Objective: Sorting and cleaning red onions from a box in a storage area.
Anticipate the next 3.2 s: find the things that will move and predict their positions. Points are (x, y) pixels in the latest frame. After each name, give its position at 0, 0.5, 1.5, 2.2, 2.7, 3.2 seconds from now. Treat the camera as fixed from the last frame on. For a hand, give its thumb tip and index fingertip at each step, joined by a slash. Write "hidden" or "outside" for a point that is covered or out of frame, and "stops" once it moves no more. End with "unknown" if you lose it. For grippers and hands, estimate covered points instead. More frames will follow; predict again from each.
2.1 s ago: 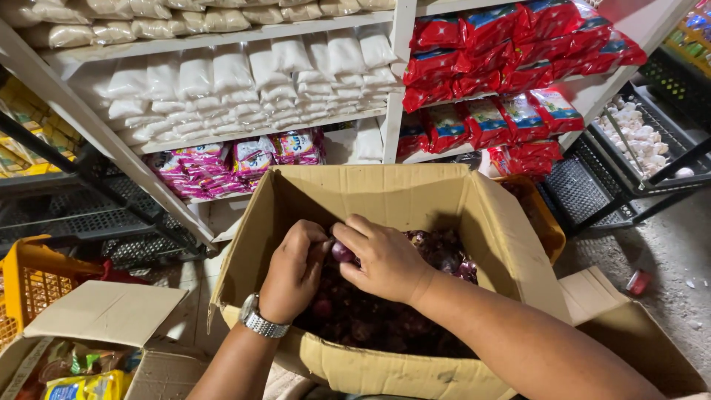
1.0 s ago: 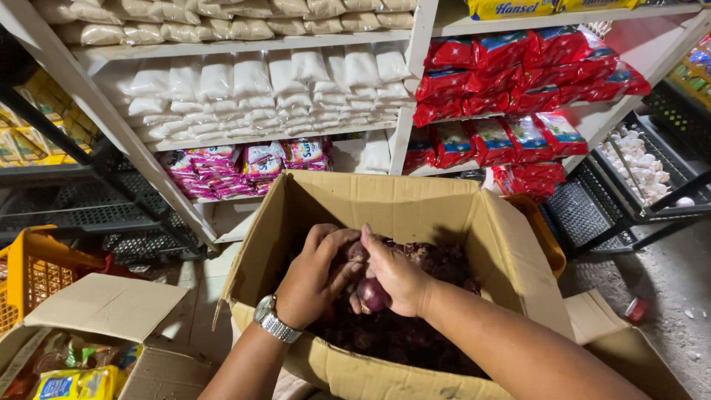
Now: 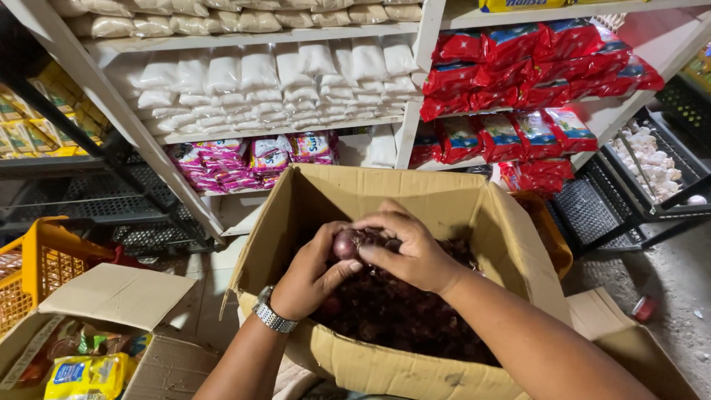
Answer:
red onion: hidden hidden hidden (377, 222) (360, 238) (355, 251)
red onion: (347, 244) (344, 246) (343, 249) (327, 244) (331, 248) (333, 252)
left hand: (358, 265)/(351, 229) (353, 265)/(352, 235) (354, 270)/(351, 236) (337, 262)/(336, 230) (342, 257)/(344, 230) (351, 266)/(347, 237)
right hand: (363, 253)/(356, 229) (353, 242)/(362, 239) (354, 254)/(348, 248) (387, 217)/(372, 205) (374, 245)/(353, 222) (362, 269)/(344, 239)

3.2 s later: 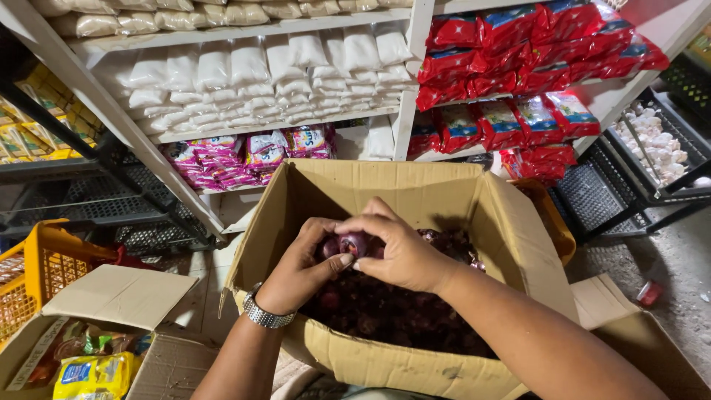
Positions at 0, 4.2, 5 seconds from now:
open cardboard box of red onions: (394, 276) (383, 251) (331, 302)
left hand: (349, 260)/(344, 231) (346, 351)/(354, 332) (360, 363)/(346, 351)
right hand: (359, 263)/(339, 233) (573, 296)/(573, 288) (457, 323)/(473, 309)

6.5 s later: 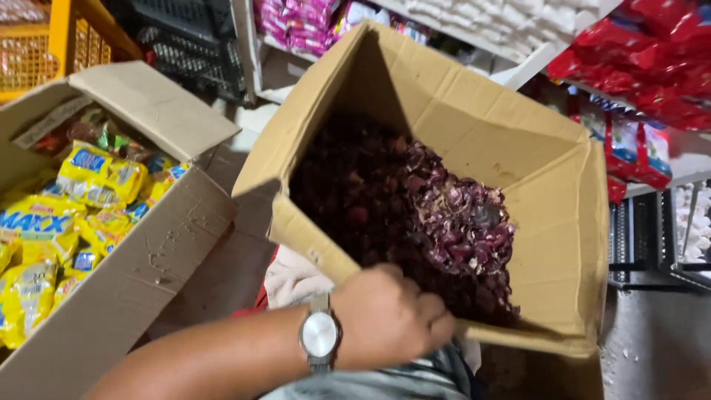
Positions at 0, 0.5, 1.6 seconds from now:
open cardboard box of red onions: (433, 200) (434, 186) (447, 193)
left hand: (430, 333)/(425, 327) (420, 327)/(425, 317) (418, 321)/(419, 319)
right hand: (565, 365)/(574, 328) (500, 308)/(496, 287) (467, 192)/(459, 187)

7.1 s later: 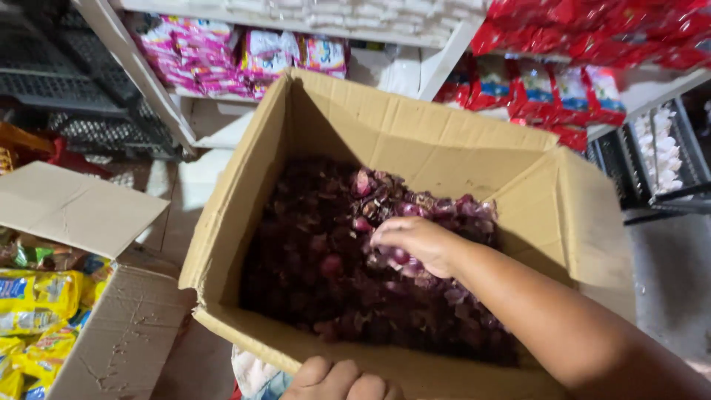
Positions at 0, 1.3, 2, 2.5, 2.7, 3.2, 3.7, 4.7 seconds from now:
open cardboard box of red onions: (394, 244) (413, 252) stops
red onion: (400, 256) (421, 273) (419, 267) (444, 238) (420, 270) (416, 285) (408, 268) (426, 255)
left hand: (383, 392)/(384, 385) (400, 267)/(396, 258) (396, 276)/(386, 264) (400, 295)/(404, 261) (406, 302)/(411, 241) (396, 289)/(396, 267) (388, 277)/(385, 254) (366, 252)/(366, 239)
right hand: (376, 241)/(373, 245) (432, 291)/(401, 239) (409, 285)/(399, 248) (449, 202)/(433, 211) (435, 271)/(397, 220) (434, 301)/(382, 210) (403, 284)/(381, 247) (415, 282)/(403, 239)

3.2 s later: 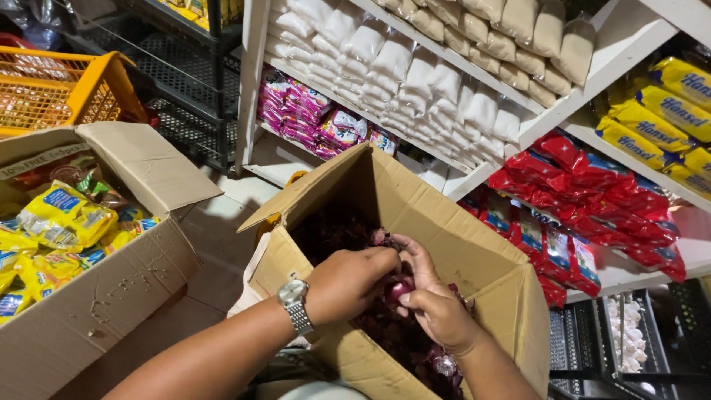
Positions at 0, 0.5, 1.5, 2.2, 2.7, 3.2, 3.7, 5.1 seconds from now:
red onion: (399, 289) (395, 281) (412, 272) (392, 287) (385, 293) hidden hidden hidden
left hand: (384, 288)/(391, 272) (383, 278)/(386, 263) (374, 257)/(377, 250) (386, 291)/(393, 275) (376, 268)/(380, 252) (333, 383)/(335, 367) (334, 388)/(342, 375) (340, 382)/(347, 366)
right hand: (407, 300)/(394, 236) (387, 292)/(378, 267) (398, 289)/(401, 256) (404, 290)/(388, 262) (368, 304)/(366, 274) (385, 276)/(387, 268) (374, 341)/(355, 320) (348, 331)/(356, 337)

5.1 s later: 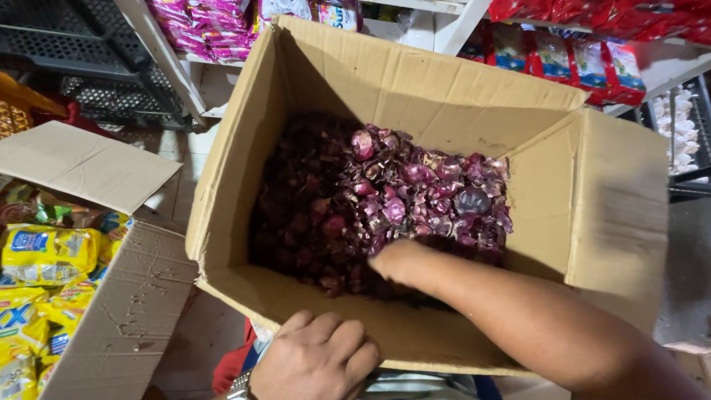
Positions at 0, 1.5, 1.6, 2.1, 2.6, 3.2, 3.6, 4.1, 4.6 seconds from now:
red onion: hidden (439, 219) (433, 234) (390, 227) (410, 232) (410, 233) (409, 228) (419, 231) (412, 227)
left hand: (363, 367)/(364, 349) (414, 237)/(427, 198) (424, 236)/(435, 209) (400, 257)/(385, 182) (406, 265)/(406, 210) (389, 232)/(378, 229) (382, 223)/(373, 218) (385, 261)/(381, 234) (382, 270)/(380, 235)
right hand: (375, 263)/(387, 264) (437, 216)/(411, 200) (408, 222)/(392, 215) (412, 204)/(410, 169) (423, 225)/(397, 195) (390, 255)/(396, 211) (394, 245)/(399, 200) (407, 244)/(398, 203) (402, 243)/(391, 204)

